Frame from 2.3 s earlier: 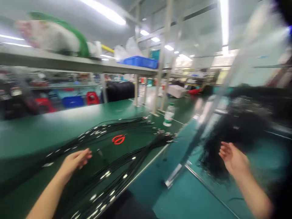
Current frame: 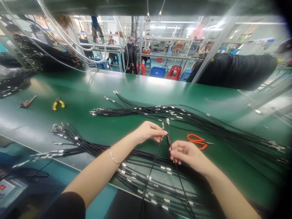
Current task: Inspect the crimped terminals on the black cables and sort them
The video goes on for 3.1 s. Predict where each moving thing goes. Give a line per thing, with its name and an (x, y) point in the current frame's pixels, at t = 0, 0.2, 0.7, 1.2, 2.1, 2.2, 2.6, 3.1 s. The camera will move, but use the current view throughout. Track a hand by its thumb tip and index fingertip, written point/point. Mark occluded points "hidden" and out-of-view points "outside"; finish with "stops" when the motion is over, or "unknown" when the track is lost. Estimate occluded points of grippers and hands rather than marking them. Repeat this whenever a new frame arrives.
black cable with crimped metal terminals: (176, 169) (177, 171) (177, 175) (177, 176) (194, 198) stops
left hand: (169, 134)/(165, 135) (170, 141)/(164, 138) (171, 133)/(168, 132) (173, 134)/(170, 132) (186, 163)/(184, 160) (186, 162)/(184, 160) (186, 162)/(183, 158) (186, 162)/(183, 156)
right hand: (169, 153)/(171, 153) (169, 152)/(171, 153) (170, 156)/(171, 156) (169, 158)/(169, 157) (187, 140)/(188, 151) (187, 140)/(189, 151) (187, 139)/(187, 150) (182, 140)/(188, 153)

